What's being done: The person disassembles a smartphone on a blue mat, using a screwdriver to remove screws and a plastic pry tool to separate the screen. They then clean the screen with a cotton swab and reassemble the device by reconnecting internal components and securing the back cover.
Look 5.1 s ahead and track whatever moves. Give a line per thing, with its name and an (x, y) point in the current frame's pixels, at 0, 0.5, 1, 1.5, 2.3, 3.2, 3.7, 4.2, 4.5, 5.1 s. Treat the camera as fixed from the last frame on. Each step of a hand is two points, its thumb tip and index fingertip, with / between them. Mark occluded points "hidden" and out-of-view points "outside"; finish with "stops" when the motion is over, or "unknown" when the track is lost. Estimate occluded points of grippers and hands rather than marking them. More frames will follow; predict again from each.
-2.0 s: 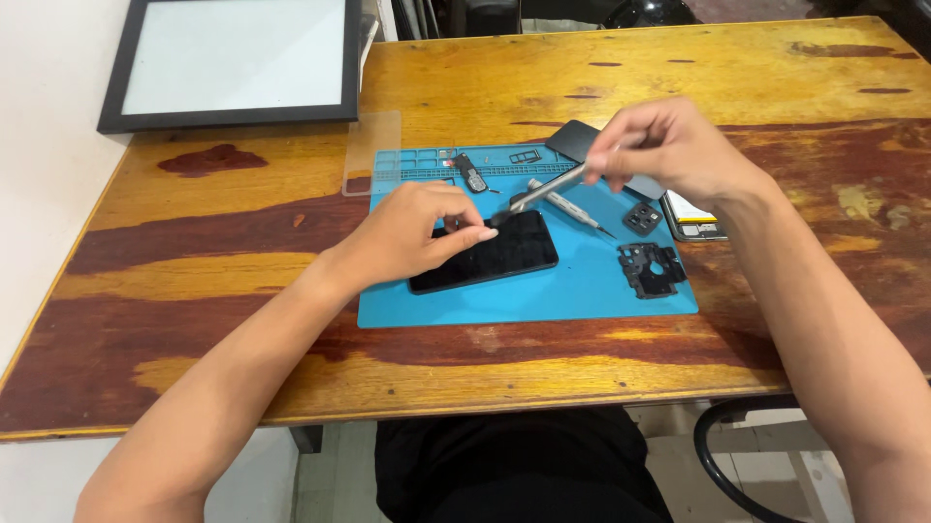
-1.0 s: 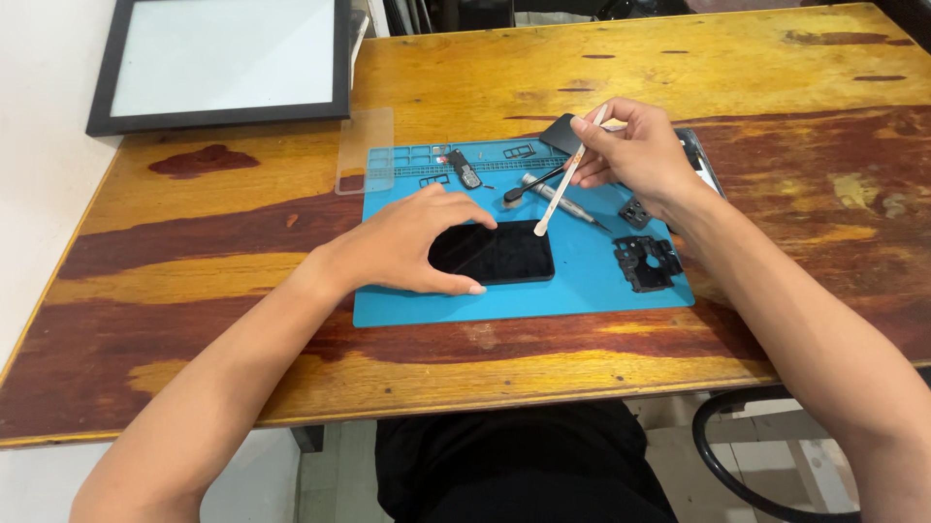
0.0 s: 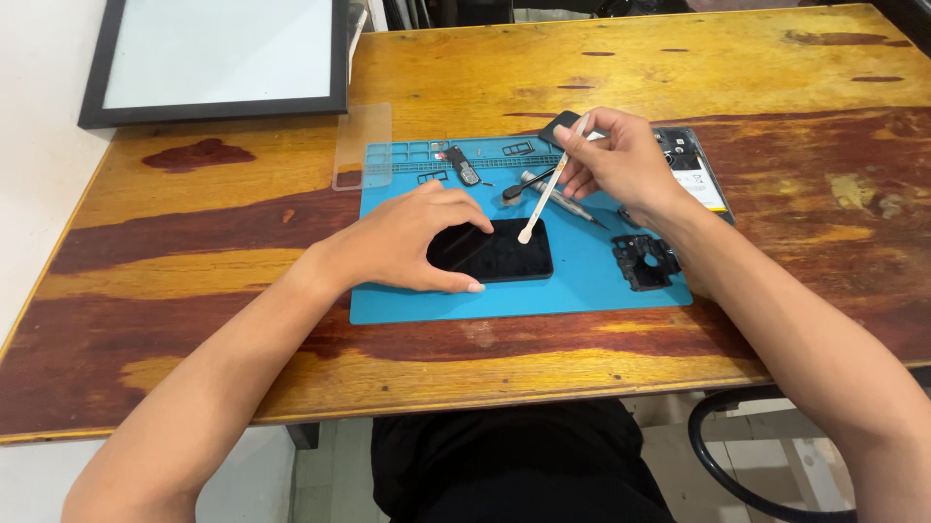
flat metal pry tool: (557, 174) (576, 162) (565, 170) (633, 121) (567, 187) (543, 190) (543, 190) (537, 194) hidden hidden
left hand: (472, 295)/(484, 232) (473, 294)/(485, 233) (473, 295)/(485, 233) (524, 294)/(530, 231) (472, 253)/(472, 205) (472, 249)/(471, 193) (488, 248)/(464, 228) (440, 179)/(434, 183) (442, 268)/(410, 216) (418, 240)/(408, 222)
right hand: (560, 132)/(566, 150) (583, 115)/(588, 133) (574, 121)/(580, 141) (657, 44)/(647, 80) (540, 222)/(550, 203) (530, 204)/(538, 210) (519, 209)/(536, 208) stops

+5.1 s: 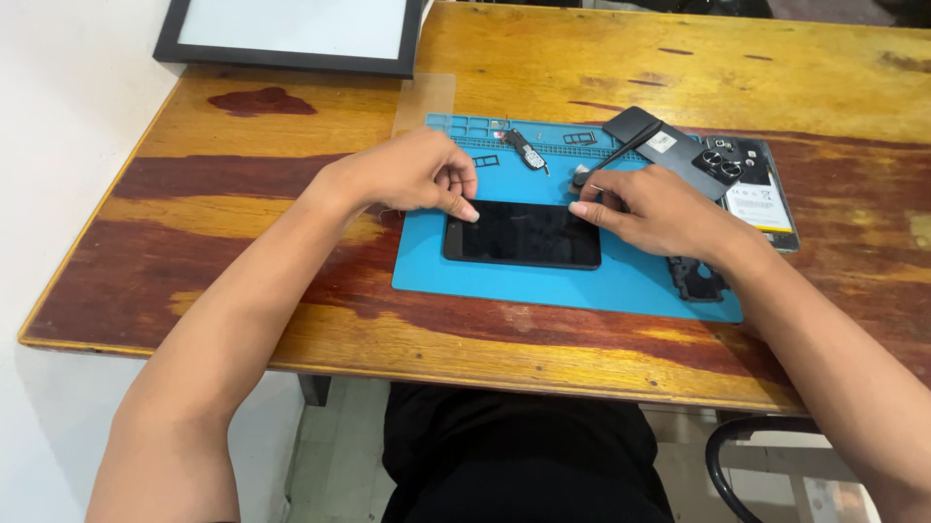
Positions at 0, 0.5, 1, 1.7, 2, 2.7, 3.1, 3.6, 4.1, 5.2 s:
left hand: (469, 222)/(460, 203) (480, 264)/(470, 200) (499, 218)/(474, 203) (508, 239)/(478, 206) (518, 198)/(490, 198) (528, 209)/(502, 203) (536, 272)/(509, 209) (547, 199)/(512, 198) (558, 231)/(527, 207) (565, 231)/(537, 207)

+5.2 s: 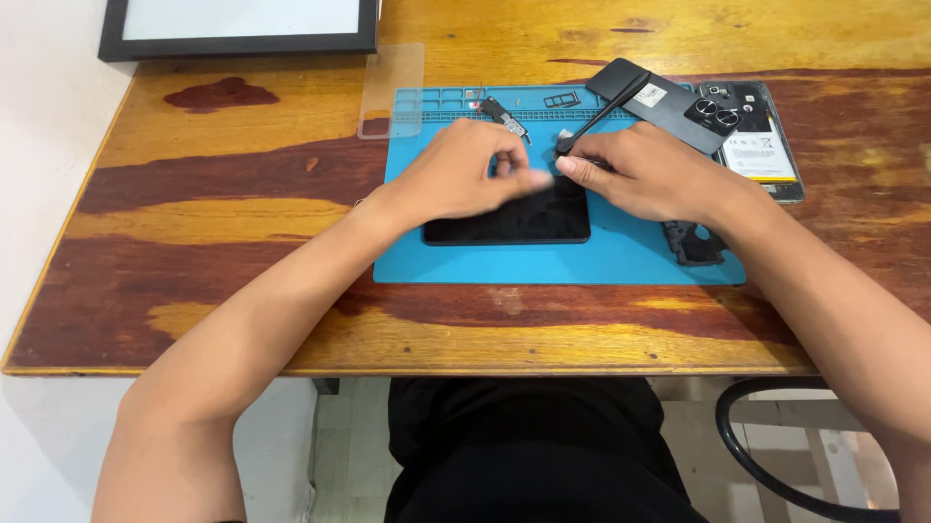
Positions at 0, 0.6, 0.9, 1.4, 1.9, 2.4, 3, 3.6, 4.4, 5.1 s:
black smartphone: (508, 216) (510, 217) (510, 213) (494, 205) (489, 211) (498, 205) (520, 215) (518, 226) (507, 233) (504, 234)
flat metal pry tool: hidden hidden (590, 153) (581, 157) (572, 160) (576, 165) (607, 150) (635, 136) hidden hidden
silver precision screwdriver: hidden hidden hidden hidden hidden hidden (577, 159) (577, 159) (603, 130) (578, 133)
small black-handled brush: (605, 110) (605, 110) (605, 110) (605, 110) (605, 110) (605, 110) (605, 110) (605, 110) (583, 65) (529, 131)
left hand: (547, 200)/(517, 177) (559, 204)/(517, 179) (538, 156)/(513, 164) (473, 252)/(488, 172) (421, 256)/(446, 168) (428, 253)/(450, 163) (455, 261)/(454, 225) (493, 256)/(473, 203) (506, 274)/(532, 212) (506, 279)/(532, 210)
right hand: (561, 167)/(579, 173) (566, 153)/(596, 183) (562, 203)/(579, 174) (534, 181)/(555, 159) (562, 216)/(565, 183) (553, 215)/(575, 180) (593, 262)/(589, 212) (623, 153)/(630, 135) (594, 141)/(595, 89) (576, 143)/(574, 81)

